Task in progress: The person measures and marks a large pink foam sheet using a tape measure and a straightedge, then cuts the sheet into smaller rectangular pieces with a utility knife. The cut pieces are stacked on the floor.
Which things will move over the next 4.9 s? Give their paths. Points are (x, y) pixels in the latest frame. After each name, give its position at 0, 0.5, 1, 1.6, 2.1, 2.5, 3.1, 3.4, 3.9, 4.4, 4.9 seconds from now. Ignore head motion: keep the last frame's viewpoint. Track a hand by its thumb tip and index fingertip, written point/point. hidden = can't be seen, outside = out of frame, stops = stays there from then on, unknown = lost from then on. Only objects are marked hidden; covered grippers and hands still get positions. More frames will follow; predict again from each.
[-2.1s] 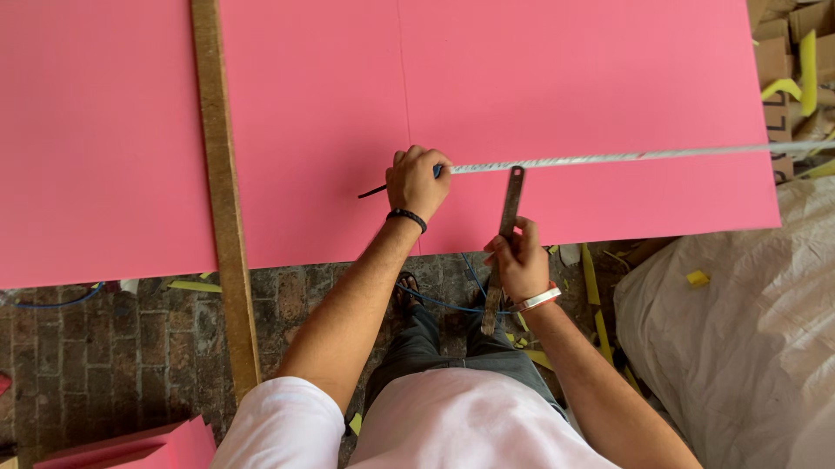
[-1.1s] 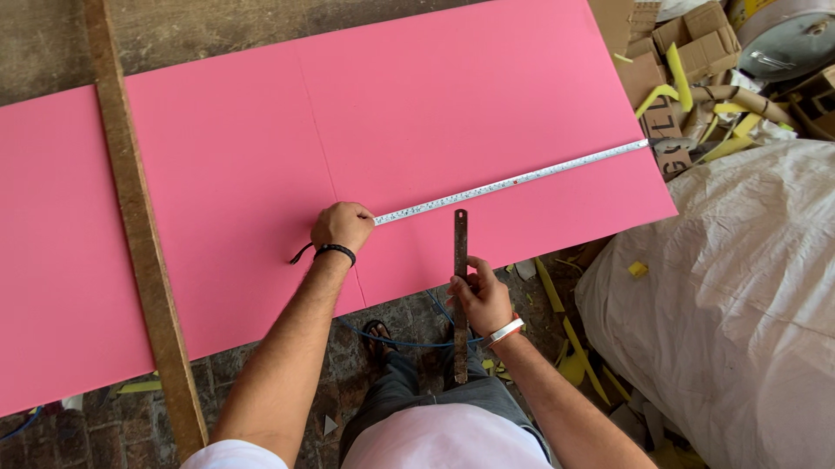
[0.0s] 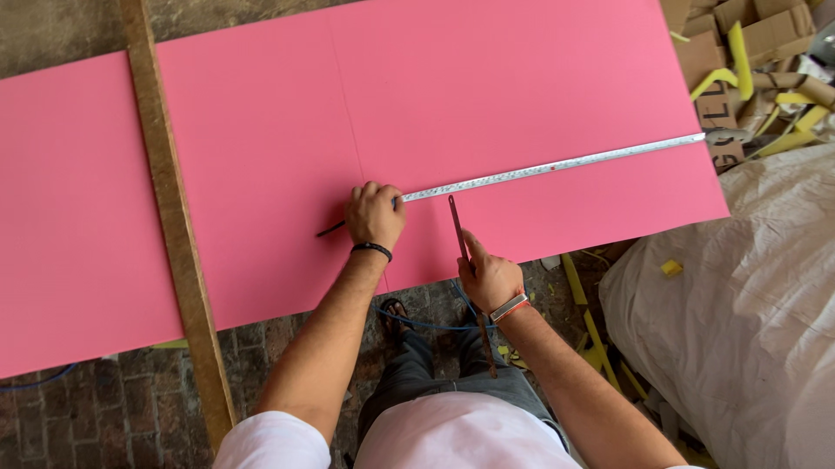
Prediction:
blue tape measure: (388, 202) (388, 204) (388, 204) (387, 202) (390, 202) (392, 202) (375, 94) (361, 61) (354, 72) stops
steel ruler-like cutting blade: (474, 284) (457, 276) (461, 276) (456, 278) (457, 275) (463, 296) (474, 238) (470, 192) (443, 168) (422, 147) (424, 143)
left hand: (397, 199)/(396, 200) (400, 202)/(399, 200) (402, 202)/(400, 200) (402, 201)/(401, 198) (403, 201)/(400, 200) (403, 200)/(400, 201) (387, 92)/(392, 95) (375, 63)/(378, 65) (362, 70)/(367, 71) (369, 73)/(367, 72) (371, 77)/(368, 73)
right hand: (462, 260)/(466, 227) (449, 257)/(448, 226) (450, 252)/(452, 223) (451, 251)/(451, 222) (451, 253)/(451, 226) (455, 269)/(455, 241) (461, 207)/(466, 173) (454, 165)/(454, 130) (433, 141)/(435, 111) (414, 123)/(414, 95) (416, 120)/(416, 93)

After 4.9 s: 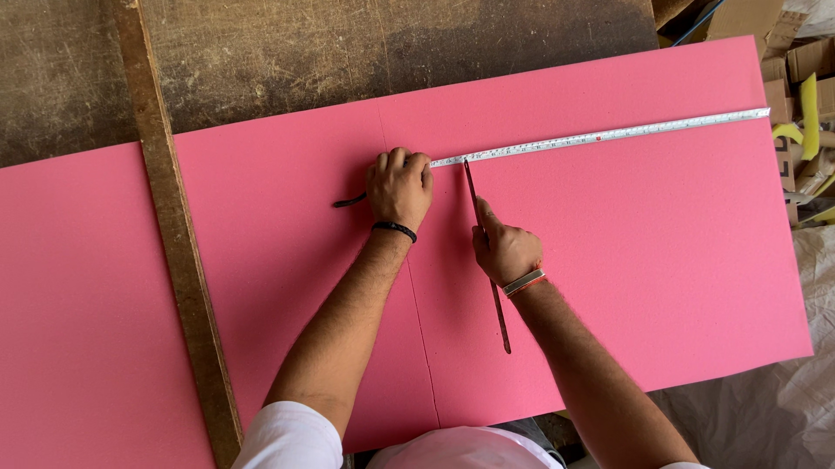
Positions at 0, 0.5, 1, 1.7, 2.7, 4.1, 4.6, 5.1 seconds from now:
blue tape measure: (410, 168) (411, 169) (409, 172) (409, 173) (292, 269) (273, 328) stops
steel ruler-like cutting blade: (487, 255) (485, 260) (480, 264) (486, 271) (492, 299) (512, 437) (504, 434) (500, 433)
long wooden straightedge: (192, 293) (192, 293) (192, 293) (192, 293) (192, 293) (461, 266) (447, 258) (440, 262)
left hand: (426, 170)/(424, 166) (425, 170)/(424, 165) (424, 172)/(423, 167) (424, 175)/(425, 169) (314, 248)/(280, 233) (494, 326)/(452, 284) (480, 305)/(453, 253) (478, 305)/(452, 255)
right hand: (478, 227)/(480, 196) (477, 229)/(477, 197) (475, 235)/(481, 205) (477, 235)/(476, 206) (496, 275)/(492, 285) (497, 414)/(514, 408) (490, 409)/(505, 404) (485, 411)/(503, 403)

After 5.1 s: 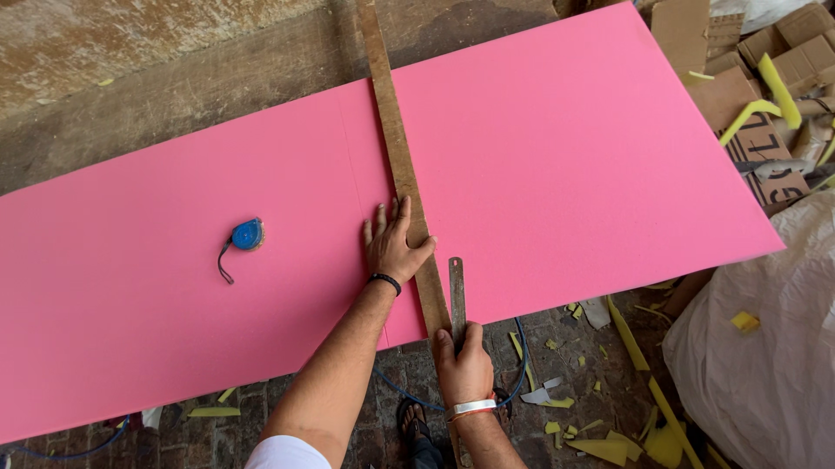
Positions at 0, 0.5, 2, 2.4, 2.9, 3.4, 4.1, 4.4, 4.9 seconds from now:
steel ruler-like cutting blade: (459, 358) (463, 360) (475, 358) (490, 290) (441, 167) (441, 157) (441, 159) (452, 176) (486, 299)
left hand: (433, 241)/(404, 195) (435, 242)/(405, 196) (432, 239)/(405, 199) (428, 232)/(405, 197) (424, 186)/(391, 144) (419, 190)/(386, 148) (418, 190)/(389, 149) (420, 193)/(389, 148) (426, 201)/(390, 160)
right hand: (440, 331)/(463, 331) (444, 331)/(465, 331) (456, 333)/(476, 333) (466, 272)/(477, 272) (421, 149)/(445, 142) (416, 151)/(441, 149) (416, 152)/(442, 151) (429, 165)/(452, 162) (451, 285)/(488, 273)

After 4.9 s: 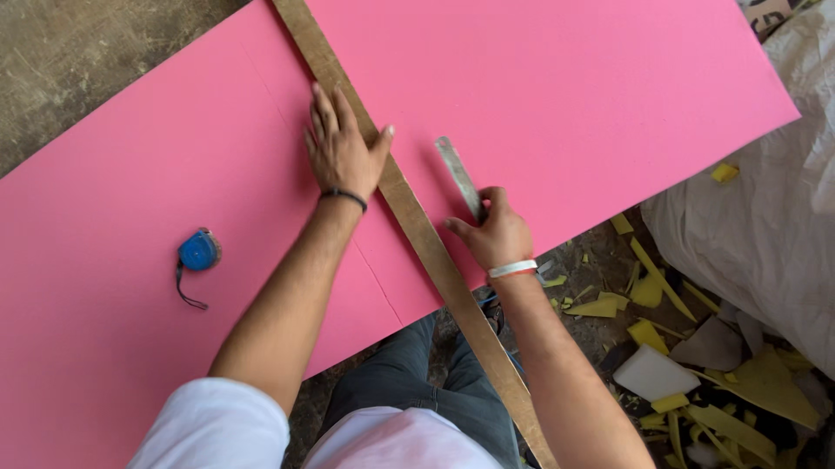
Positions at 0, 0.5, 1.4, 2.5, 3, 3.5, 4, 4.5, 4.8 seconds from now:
steel ruler-like cutting blade: (487, 228) (480, 220) (462, 218) (318, 14) (357, 80) (429, 212) (473, 294) (529, 378) (508, 346)
long wooden straightedge: (391, 182) (395, 196) (399, 174) (398, 166) stops
left hand: (391, 131)/(332, 89) (412, 214)/(367, 158) (389, 178)/(335, 80) (390, 175)/(338, 79) (391, 176)/(337, 80) (388, 179)/(354, 112) (411, 218)/(361, 133) (416, 217)/(364, 132) (399, 196)/(360, 140)
right hand: (446, 224)/(482, 199) (442, 216)/(476, 191) (479, 256)/(473, 226) (334, 44)/(326, 6) (359, 86)/(350, 45) (437, 217)/(420, 186) (480, 312)/(470, 274) (546, 410)/(534, 375) (540, 399)/(543, 367)

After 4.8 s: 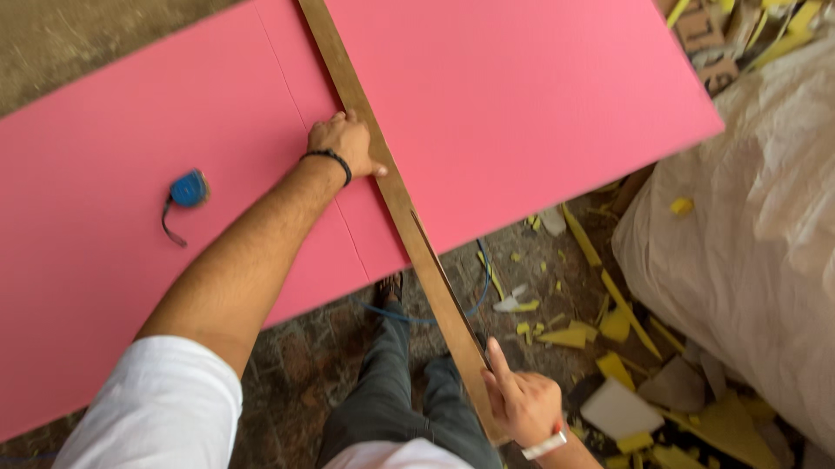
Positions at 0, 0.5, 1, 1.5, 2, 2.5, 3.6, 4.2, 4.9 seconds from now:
steel ruler-like cutting blade: (463, 317) (355, 53) (338, 30) (408, 190) (478, 349) (492, 322) (595, 167) (335, 3) (324, 11)
long wooden straightedge: (386, 169) (386, 169) (386, 169) (386, 169) (386, 169) (386, 169) (518, 111) (531, 94) (531, 94)
left hand: (382, 179)/(354, 127) (375, 157)/(350, 99) (376, 155)/(344, 87) (376, 153)/(341, 79) (373, 146)/(338, 76) (391, 244)/(371, 209) (381, 226)/(358, 189) (335, 72)/(306, 39) (338, 81)/(310, 42)
right hand: (488, 371)/(492, 335) (362, 74)/(359, 41) (335, 30)/(332, 9) (411, 196)/(399, 163) (477, 373)/(471, 329) (519, 389)/(526, 364) (583, 212)/(589, 210) (352, 42)/(347, 11) (337, 35)/outside

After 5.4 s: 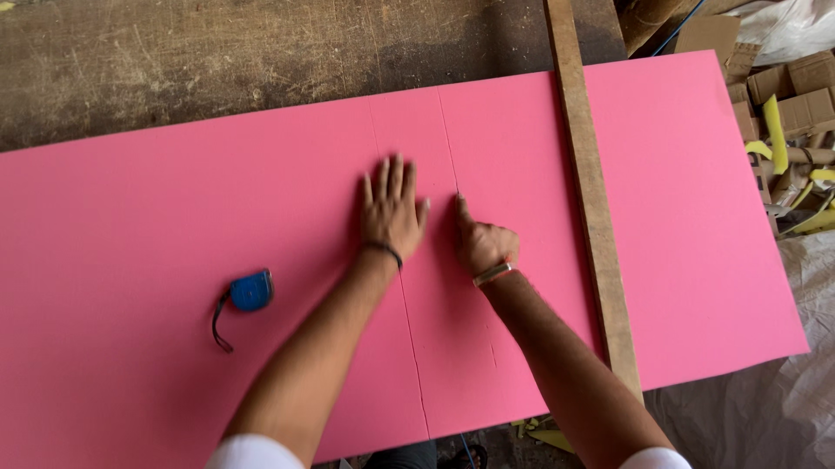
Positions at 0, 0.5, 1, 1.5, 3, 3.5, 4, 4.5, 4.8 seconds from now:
steel ruler-like cutting blade: (462, 208) (470, 261) (499, 397) (504, 455) (443, 115) (459, 193) (463, 215) (494, 381) (494, 419)
left hand: (431, 198)/(411, 156) (452, 311)/(426, 267) (454, 296)/(428, 252) (453, 294)/(428, 251) (430, 193)/(405, 149) (428, 184)/(408, 141) (455, 317)/(426, 274) (453, 298)/(426, 254) (448, 296)/(423, 254)
right hand: (470, 236)/(465, 198) (466, 292)/(472, 246) (495, 411)/(498, 381) outside/(511, 466) (448, 150)/(451, 121) (462, 211)/(457, 178) (464, 231)/(460, 199) (490, 403)/(493, 370) (495, 447)/(499, 424)

